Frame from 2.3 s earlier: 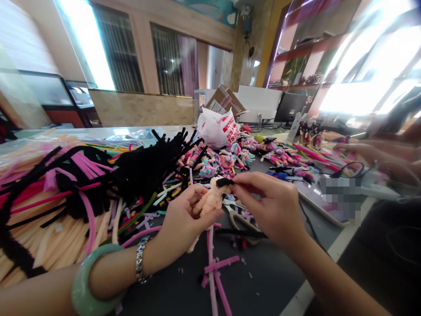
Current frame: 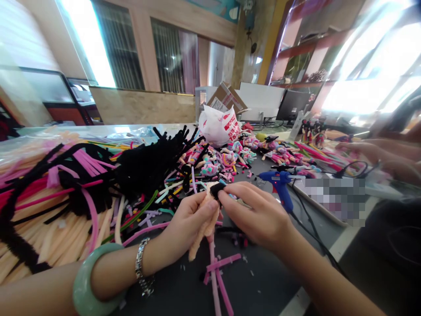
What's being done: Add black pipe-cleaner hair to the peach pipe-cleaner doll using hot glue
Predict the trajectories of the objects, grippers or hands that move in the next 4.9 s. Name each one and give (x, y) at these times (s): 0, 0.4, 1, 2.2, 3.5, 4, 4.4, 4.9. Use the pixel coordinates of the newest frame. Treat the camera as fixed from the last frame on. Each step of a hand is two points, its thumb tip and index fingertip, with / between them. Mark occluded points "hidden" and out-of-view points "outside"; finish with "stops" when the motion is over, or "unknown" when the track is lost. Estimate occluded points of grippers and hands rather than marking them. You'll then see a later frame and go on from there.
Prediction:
peach pipe-cleaner doll with black hair: (208, 209) (205, 206) (208, 200) (212, 192) (216, 209) stops
blue hot glue gun: (279, 184) (279, 184) (279, 184) (279, 184) (306, 179) (300, 199) (294, 203) (295, 203)
left hand: (219, 199)/(216, 215) (209, 185)/(203, 223) (216, 193)/(212, 213) (217, 196)/(211, 214) (225, 217)/(203, 220) stops
right hand: (228, 204)/(217, 198) (225, 211)/(213, 205) (227, 210)/(215, 202) (290, 208)/(309, 216) (290, 194)/(288, 196) (286, 218)/(288, 221) (284, 221)/(282, 221) (282, 221)/(286, 224)

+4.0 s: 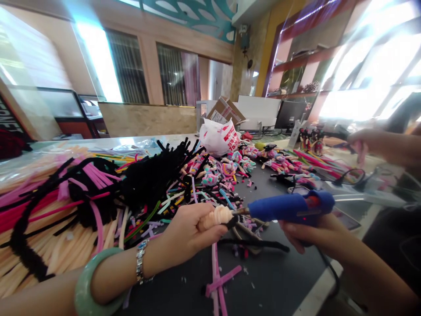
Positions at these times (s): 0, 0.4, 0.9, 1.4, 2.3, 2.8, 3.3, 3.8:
peach pipe-cleaner doll with black hair: (215, 218) (215, 219) (215, 219) (215, 219) (220, 239) (227, 253) (228, 261) (228, 261)
blue hot glue gun: (293, 209) (288, 213) (289, 213) (291, 212) (304, 221) (323, 235) (322, 250) (320, 246)
left hand: (222, 226)/(204, 231) (223, 227)/(203, 232) (224, 227)/(202, 232) (223, 227)/(203, 231) (233, 261)/(219, 233) (223, 260)/(217, 234) (214, 253)/(212, 242) (214, 251)/(213, 240)
right hand: (280, 227)/(284, 230) (279, 231)/(278, 231) (277, 231)/(282, 234) (280, 231)/(281, 231) (290, 243)/(285, 236) (303, 257)/(298, 251) (300, 268)/(288, 256) (296, 264)/(301, 262)

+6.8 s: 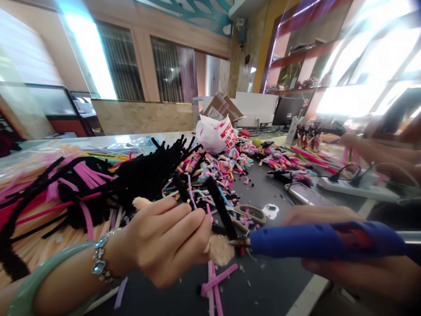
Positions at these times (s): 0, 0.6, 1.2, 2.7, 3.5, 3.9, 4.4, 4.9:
peach pipe-cleaner doll with black hair: (216, 248) (215, 246) (215, 244) (216, 244) (211, 232) (212, 231) (210, 230) (216, 244)
blue hot glue gun: hidden (306, 243) (309, 242) (303, 231) (293, 188) (279, 190) (280, 192) (287, 196)
left hand: (216, 251)/(208, 224) (216, 246)/(208, 224) (215, 244)/(207, 223) (216, 244)/(207, 223) (213, 235)/(205, 215) (214, 237)/(204, 216) (216, 236)/(204, 215) (217, 244)/(210, 223)

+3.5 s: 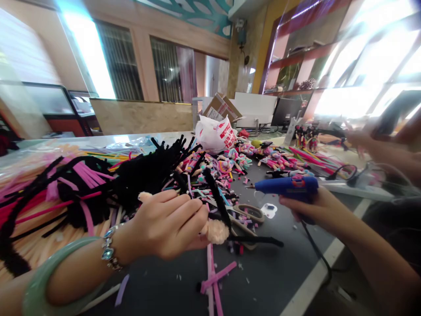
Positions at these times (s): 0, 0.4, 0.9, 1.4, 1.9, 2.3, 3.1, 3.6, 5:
peach pipe-cleaner doll with black hair: (211, 230) (212, 229) (210, 228) (216, 241) (225, 264) (226, 267) (225, 271) (210, 233) (196, 216)
blue hot glue gun: (291, 188) (277, 190) (279, 191) (286, 194) stops
left hand: (213, 232)/(205, 213) (214, 235)/(204, 214) (215, 234)/(204, 214) (217, 241)/(210, 221) (223, 263)/(217, 239) (224, 264)/(219, 244) (217, 259)/(222, 251) (219, 247)/(216, 210) (216, 233)/(203, 204)
right hand: (278, 201)/(290, 212) (269, 196)/(278, 206) (273, 202)/(281, 204) (274, 252)/(256, 227) (242, 242)/(239, 244) (234, 243)/(233, 247) (235, 250)/(227, 254) (240, 217)/(238, 217) (218, 223)/(222, 209)

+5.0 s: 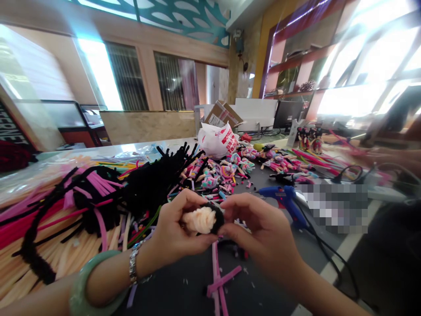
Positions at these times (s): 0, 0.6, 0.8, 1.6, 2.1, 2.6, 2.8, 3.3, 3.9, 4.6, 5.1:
peach pipe-cleaner doll with black hair: (199, 220) (198, 222) (198, 209) (204, 211) (209, 216) (209, 212) (209, 208) (206, 211) (209, 211) (222, 207) (231, 193)
left hand: (218, 236)/(206, 208) (213, 232)/(202, 210) (213, 220)/(201, 211) (220, 213)/(214, 212) (221, 212)/(221, 221) (224, 216)/(220, 213) (222, 221)/(218, 202) (209, 212)/(210, 198) (208, 212)/(215, 195) (209, 217)/(216, 201) (216, 231)/(230, 230)
right hand: (220, 226)/(223, 213) (218, 227)/(224, 220) (219, 222)/(226, 213) (222, 213)/(225, 203) (225, 210)/(224, 206) (224, 213)/(230, 214) (225, 216)/(229, 214) (223, 220)/(230, 213) (209, 227)/(217, 205) (212, 219)/(217, 207) (226, 205)/(230, 203)

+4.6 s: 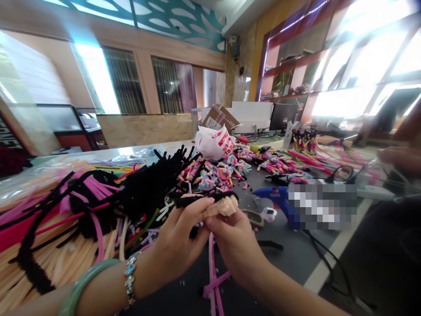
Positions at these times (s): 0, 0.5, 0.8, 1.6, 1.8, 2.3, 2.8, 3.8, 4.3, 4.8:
peach pipe-cleaner doll with black hair: (216, 208) (225, 195) (226, 199) (213, 214) (208, 212) (207, 213) (218, 229) (233, 263) (234, 261) (232, 253)
left hand: (204, 219)/(210, 203) (210, 231)/(223, 229) (216, 243)/(229, 236) (227, 225)/(225, 211) (219, 214)/(220, 210) (215, 209)/(216, 225) (228, 243)/(222, 253) (232, 280)/(219, 286) (232, 282)/(221, 286) (228, 268)/(222, 271)
right hand: (206, 220)/(212, 208) (219, 206)/(224, 204) (222, 201)/(222, 200) (209, 218)/(209, 216) (208, 214)/(212, 205) (222, 202)/(231, 201) (238, 219)/(231, 214) (227, 242)/(222, 248) (226, 240)/(233, 245) (225, 225)/(229, 230)

